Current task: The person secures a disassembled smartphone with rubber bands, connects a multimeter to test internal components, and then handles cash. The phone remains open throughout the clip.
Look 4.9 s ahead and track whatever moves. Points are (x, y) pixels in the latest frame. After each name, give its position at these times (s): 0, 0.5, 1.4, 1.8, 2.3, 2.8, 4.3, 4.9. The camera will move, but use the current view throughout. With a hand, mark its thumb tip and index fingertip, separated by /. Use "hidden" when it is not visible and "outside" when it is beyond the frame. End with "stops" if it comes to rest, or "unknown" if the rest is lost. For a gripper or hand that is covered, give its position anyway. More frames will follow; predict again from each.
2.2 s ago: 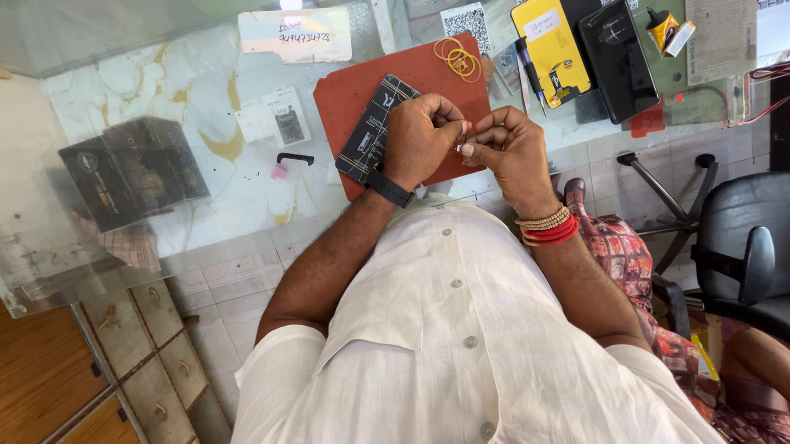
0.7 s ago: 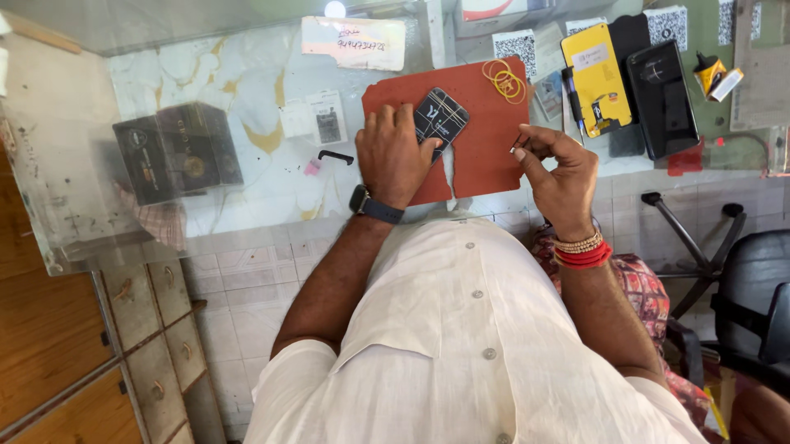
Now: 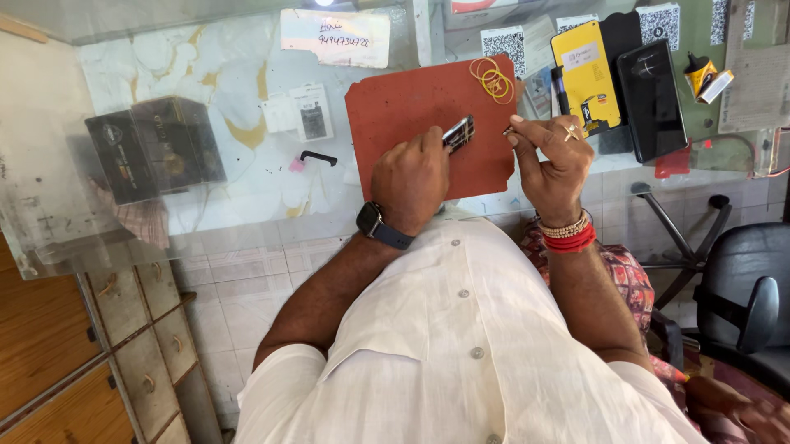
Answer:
black smartphone with printed screen film: (434, 148) (450, 150) (452, 150) (446, 148) (382, 141) (410, 146) (444, 168) (454, 171)
small SIM tray: (507, 131) (478, 132) hidden hidden hidden hidden hidden hidden
yellow rubber band: hidden hidden hidden hidden (500, 87) (442, 127) (493, 162) (469, 178)
left hand: (446, 149)/(436, 147) (448, 150)/(458, 135) (453, 146)/(451, 144) (444, 148)/(438, 143) (374, 142)/(373, 127) (399, 141)/(412, 123) (440, 173)/(435, 162) (440, 183)/(456, 158)
right hand: (509, 133)/(514, 121) (482, 135)/(475, 118) (478, 146)/(474, 132) (490, 133)/(498, 104) (511, 94)/(515, 93) (455, 123)/(463, 128) (477, 219)/(468, 114) (454, 215)/(455, 158)

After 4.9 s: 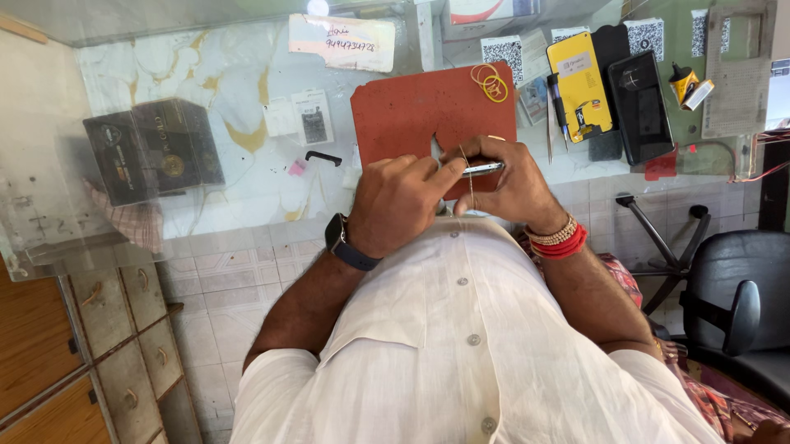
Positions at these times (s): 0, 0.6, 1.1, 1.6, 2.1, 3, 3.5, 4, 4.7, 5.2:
black smartphone with printed screen film: (457, 171) (407, 133) (449, 185) (437, 123) (452, 147) (448, 151) (453, 152) (429, 119) (446, 165) (399, 142)
yellow rubber band: (469, 180) (511, 121) (453, 153) (506, 113) (488, 139) (460, 135) (465, 135) (425, 100) hidden hidden
left hand: (442, 184)/(458, 159) (392, 131)/(394, 111) (436, 186)/(450, 170) (420, 119)/(422, 92) (440, 155)/(452, 125) (436, 142)/(446, 117) (443, 141)/(449, 118) (415, 123)/(420, 110) (423, 167)/(424, 164) (391, 137)/(393, 132)
right hand: (455, 215)/(455, 161) (668, 121)/(671, 115) (460, 179)/(437, 117) (613, 135)/(597, 147) (473, 183)/(491, 94) (472, 161)/(486, 142) (481, 149)/(490, 145) (437, 166)/(449, 154) (449, 185)/(455, 157) (479, 80)/(483, 76)

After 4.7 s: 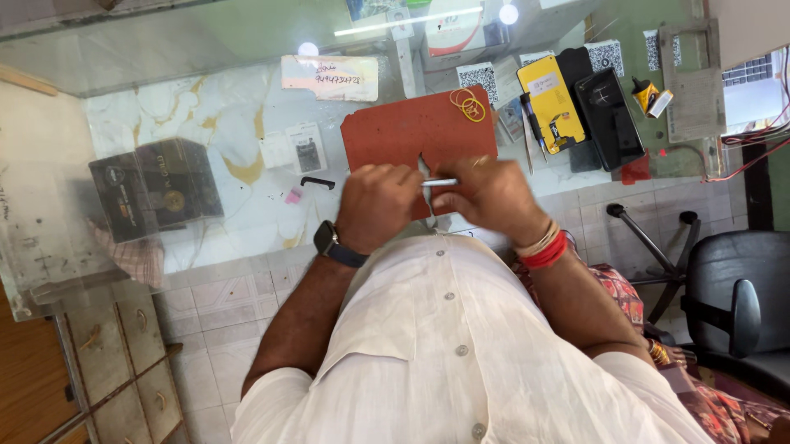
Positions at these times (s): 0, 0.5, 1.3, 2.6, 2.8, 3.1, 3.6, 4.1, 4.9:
black smartphone with printed screen film: (434, 183) (389, 165) (405, 177) (381, 135) (399, 144) (436, 178) (413, 145) (449, 175) (418, 184)
yellow rubber band: hidden (456, 101) (444, 174) (463, 146) (483, 145) (475, 144) (460, 141) hidden hidden
left hand: (413, 186)/(414, 183) (381, 161)/(383, 156) (392, 169)/(406, 155) (375, 124)/(382, 117) (386, 133)/(393, 126) (438, 188)/(427, 180) (400, 131)/(406, 128) (434, 178)/(430, 174) (403, 190)/(402, 184)
right hand: (439, 201)/(442, 174) (460, 104)/(463, 100) (477, 156)/(481, 184) (616, 190)/(584, 197) (595, 144)/(616, 108) (437, 193)/(430, 128) (575, 166)/(551, 177) (452, 191)/(445, 142) (476, 161)/(481, 152)

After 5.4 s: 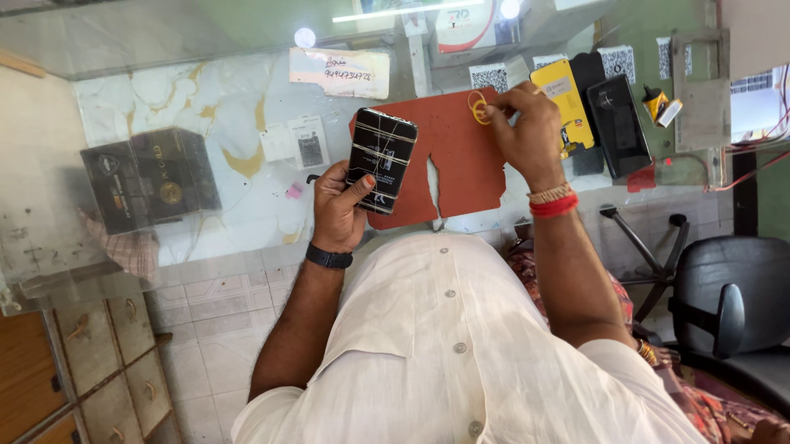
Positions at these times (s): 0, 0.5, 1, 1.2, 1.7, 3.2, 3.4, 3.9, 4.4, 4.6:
black smartphone with printed screen film: (379, 160) (424, 152) (423, 157) (406, 152) (455, 197) (438, 183) (459, 214) (398, 113) (436, 181) (454, 193)
yellow rubber band: (483, 113) (454, 161) (470, 169) (524, 154) (465, 172) (444, 163) (445, 168) (477, 133) (438, 173) (439, 172)
left hand: (369, 176)/(370, 166) (406, 163)/(415, 151) (403, 167)/(419, 155) (390, 162)/(399, 151) (449, 204)/(449, 195) (435, 191)/(419, 188) (436, 213)/(432, 205) (386, 129)/(397, 121) (437, 193)/(435, 177) (431, 188)/(432, 180)
right hand: (490, 109)/(496, 108) (462, 157)/(467, 157) (513, 149)/(521, 178) (668, 130)/(658, 125) (460, 206)/(453, 143) (450, 210)/(438, 129) (487, 168)/(443, 124) (577, 127)/(595, 107) (456, 202)/(432, 157) (526, 151)/(463, 154)

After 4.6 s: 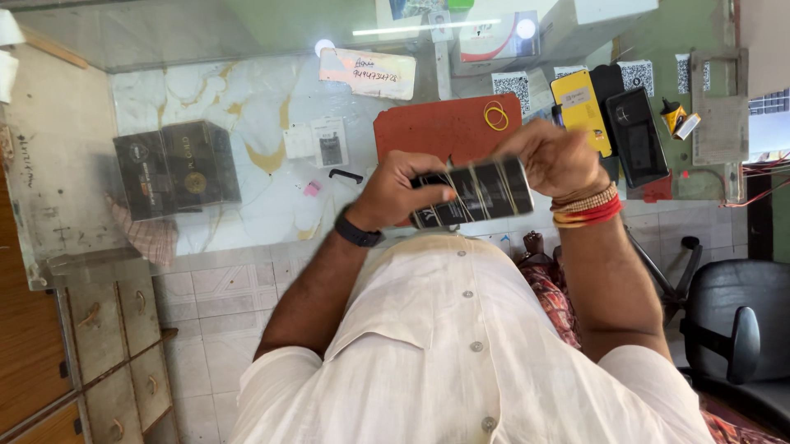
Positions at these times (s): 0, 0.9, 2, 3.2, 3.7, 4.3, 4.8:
black smartphone with printed screen film: (472, 194) (458, 158) (463, 152) (463, 152) (454, 160) (469, 156) (459, 170)
left hand: (450, 188)/(450, 181) (439, 161)/(450, 141) (446, 155)/(446, 130) (420, 155)/(421, 134) (417, 157)/(421, 140) (437, 178)/(439, 135) (444, 200)/(450, 151)
right hand: (547, 152)/(483, 154) (469, 175)/(478, 170) (476, 171)/(485, 169) (472, 168)/(491, 131) (460, 182)/(478, 137) (458, 197)/(484, 138) (450, 213)/(473, 149)

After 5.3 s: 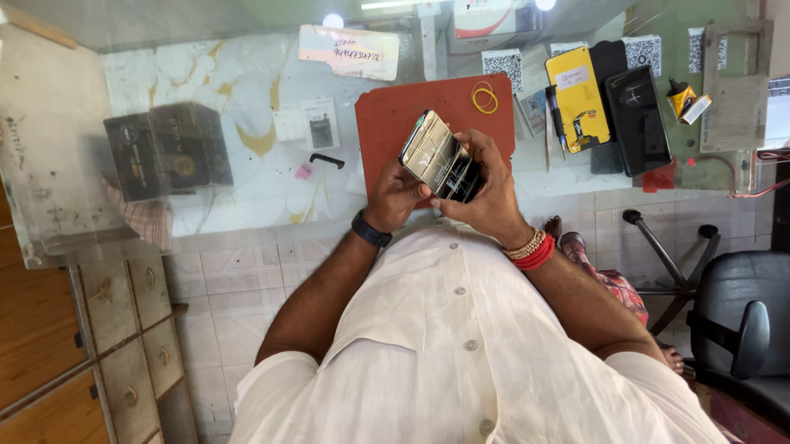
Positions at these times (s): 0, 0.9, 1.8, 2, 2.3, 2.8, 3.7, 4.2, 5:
black smartphone with printed screen film: (442, 159) (469, 164) (435, 163) (438, 168) (447, 168) (442, 168) (448, 158) (420, 157) (470, 148)
left hand: (428, 186)/(443, 151) (458, 190)/(469, 152) (417, 187)/(432, 157) (416, 194)/(438, 149) (425, 189)/(450, 168) (422, 192)/(445, 166) (413, 184)/(431, 154) (418, 144)/(413, 117) (454, 141)/(470, 98)
right hand: (435, 203)/(458, 136) (463, 205)/(482, 140) (426, 205)/(457, 143) (423, 208)/(462, 150) (429, 206)/(471, 150) (424, 207)/(465, 150) (427, 195)/(476, 144) (410, 207)/(449, 154) (495, 202)/(490, 182)

